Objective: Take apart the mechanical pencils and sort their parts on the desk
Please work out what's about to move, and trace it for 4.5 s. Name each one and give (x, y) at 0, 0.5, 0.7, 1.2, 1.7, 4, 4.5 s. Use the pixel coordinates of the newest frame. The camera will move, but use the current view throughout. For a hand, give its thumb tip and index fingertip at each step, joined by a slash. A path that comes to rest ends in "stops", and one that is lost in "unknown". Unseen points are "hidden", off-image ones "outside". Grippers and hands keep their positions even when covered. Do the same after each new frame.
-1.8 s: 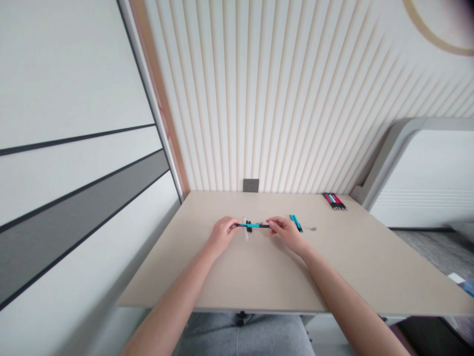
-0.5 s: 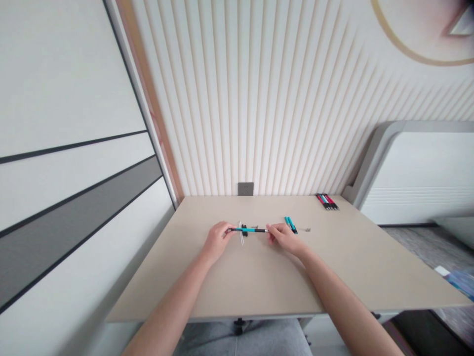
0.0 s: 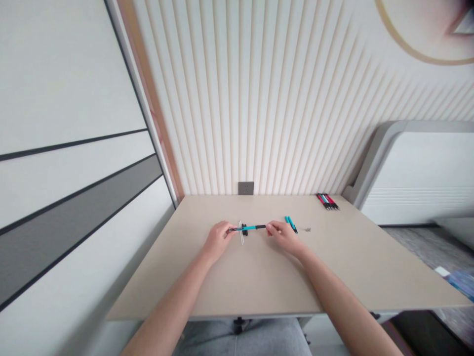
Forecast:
teal and black mechanical pencil: (250, 227) (244, 229) (242, 230) (241, 239) (240, 240) (317, 198) (318, 201)
left hand: (236, 231)/(236, 231) (234, 223)/(230, 215) (235, 220)/(230, 212) (246, 234)/(242, 217) (246, 232)/(242, 217) (246, 241)/(252, 243) (246, 239)/(251, 242)
right hand: (267, 225)/(269, 235) (260, 235)/(261, 250) (252, 245)/(252, 259) (251, 247)/(251, 262) (250, 248)/(254, 262) (323, 207)/(327, 209) (320, 204)/(324, 207)

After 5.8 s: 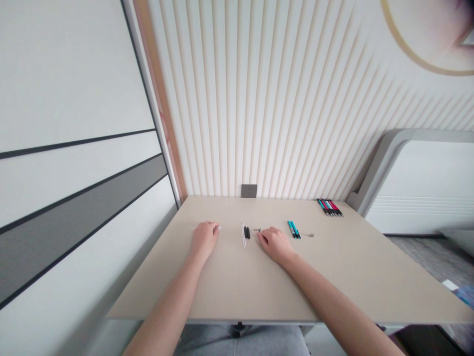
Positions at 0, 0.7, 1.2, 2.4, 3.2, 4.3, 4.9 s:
teal pencil barrel: (292, 229) (292, 229) (292, 229) hidden (285, 225) (249, 238) (265, 226)
left hand: (217, 229)/(219, 229) (221, 226)/(223, 226) (236, 233)/(241, 235) (236, 233)/(238, 232) (236, 232)/(237, 233) (244, 238)/(245, 235) (243, 245)/(249, 241)
right hand: (259, 234)/(263, 242) (252, 240)/(253, 236) (255, 237)/(253, 236) (292, 228)/(290, 224) (287, 226)/(285, 225) (253, 243)/(247, 238) (266, 228)/(262, 224)

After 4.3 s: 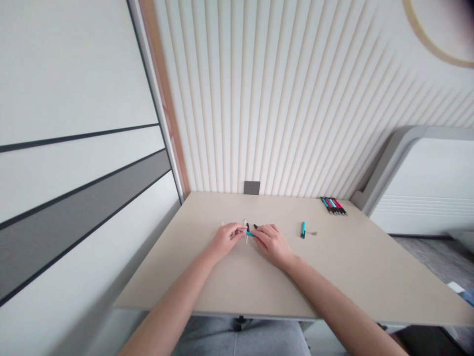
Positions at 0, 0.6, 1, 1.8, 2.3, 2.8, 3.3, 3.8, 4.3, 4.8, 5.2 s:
teal pencil barrel: (252, 234) (268, 223) (273, 219) (271, 221) (270, 222) (270, 222) (260, 228) (252, 234) (252, 232) (252, 231) (239, 220)
thin white refill tube: (244, 228) (245, 229) (244, 227) (241, 227) (235, 228) (239, 228) (241, 217) (237, 214) (240, 218) (255, 219) (248, 215)
left hand: (246, 234)/(248, 232) (245, 241)/(252, 238) (244, 238)/(247, 241) (238, 234)/(239, 236) (235, 234)/(235, 234) (232, 231)/(232, 237) (237, 221)/(239, 224) (240, 219)/(240, 220) (246, 224)/(245, 226) (255, 239)/(257, 226) (238, 224)/(242, 220)
right hand: (256, 239)/(250, 235) (269, 225)/(265, 221) (274, 221)/(270, 218) (272, 223)/(268, 221) (272, 223)/(268, 222) (271, 224)/(267, 222) (262, 230)/(257, 228) (255, 239)/(250, 238) (255, 237)/(250, 234) (255, 233)/(250, 229) (253, 232)/(253, 228)

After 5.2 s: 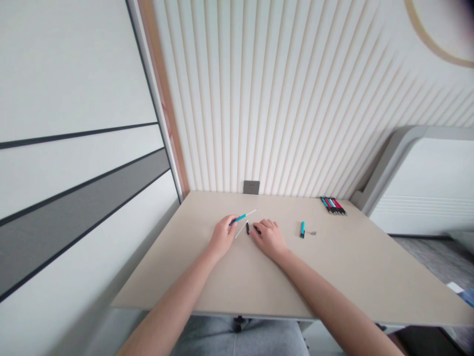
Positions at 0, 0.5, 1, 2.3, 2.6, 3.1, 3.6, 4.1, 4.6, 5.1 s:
teal pencil barrel: (238, 219) (236, 221) (240, 225) (245, 227) (243, 225) (239, 220) (242, 226) stops
black pencil grip section: (248, 228) (249, 229) (266, 221) (263, 222) (262, 223) (271, 225) hidden hidden hidden (271, 222)
black pencil grip section: (257, 229) (257, 229) (257, 229) (257, 229) (257, 229) (257, 229) (257, 229) (253, 230) (241, 233) (241, 233)
thin white refill tube: (247, 214) (246, 217) (251, 222) (253, 225) (252, 226) (247, 215) (252, 224) (253, 227) stops
left hand: (237, 223)/(241, 219) (234, 224)/(239, 221) (238, 227)/(243, 224) (241, 231)/(251, 224) (238, 235)/(253, 225) (235, 227)/(243, 215) (237, 229)/(245, 225) stops
right hand: (252, 231)/(252, 227) (254, 231)/(248, 228) (273, 222)/(266, 220) (269, 224)/(264, 219) (269, 223)/(265, 219) (277, 225)/(274, 224) (262, 226)/(260, 228) (263, 229)/(262, 230) (268, 229)/(267, 230) (268, 232)/(269, 234)

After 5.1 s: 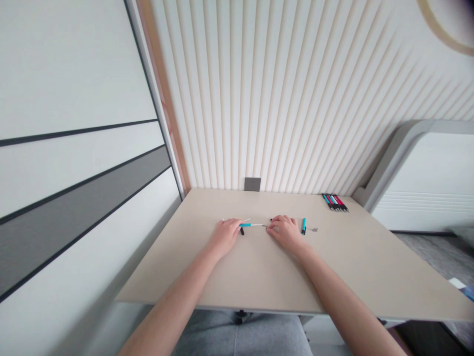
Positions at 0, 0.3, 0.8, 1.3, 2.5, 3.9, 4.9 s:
black pencil grip section: (272, 220) (272, 220) (272, 220) (272, 220) (272, 220) (258, 223) (267, 220)
thin white refill tube: (255, 225) (254, 225) (254, 225) (254, 225) (249, 212) (246, 217) (252, 221)
small metal spring: (265, 225) (265, 224) (264, 222) (265, 225) (255, 208) (252, 215) (256, 221)
left hand: (239, 228)/(246, 225) (240, 228)/(246, 225) (240, 227)/(246, 225) (239, 227)/(246, 225) (238, 223)/(242, 218) (234, 222)/(239, 219) (239, 225)/(244, 223)
right hand: (269, 229)/(269, 231) (269, 225)/(267, 227) (268, 225)/(267, 226) (268, 225)/(267, 226) (269, 209)/(267, 209) (263, 225)/(260, 223) (271, 222)/(268, 220)

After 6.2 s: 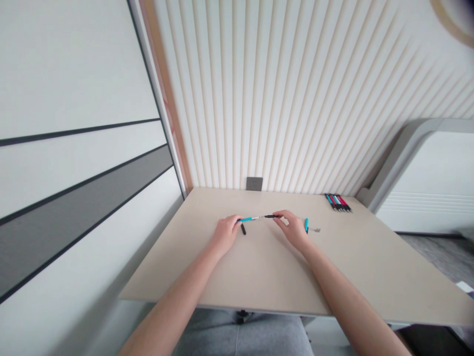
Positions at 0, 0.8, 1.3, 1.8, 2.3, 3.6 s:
teal pencil barrel: (244, 220) (249, 224) (252, 226) (251, 226) (251, 220) (253, 223)
black pencil grip section: (272, 216) (266, 222) (265, 225) (265, 226) (268, 219) (270, 224)
left hand: (241, 222)/(245, 220) (245, 226)/(250, 223) (247, 229)/(251, 225) (247, 228)/(249, 222) stops
right hand: (275, 218)/(273, 216) (270, 223)/(266, 223) (270, 222)/(269, 233) (269, 223)/(269, 234) (270, 223)/(267, 223) (269, 225)/(269, 227)

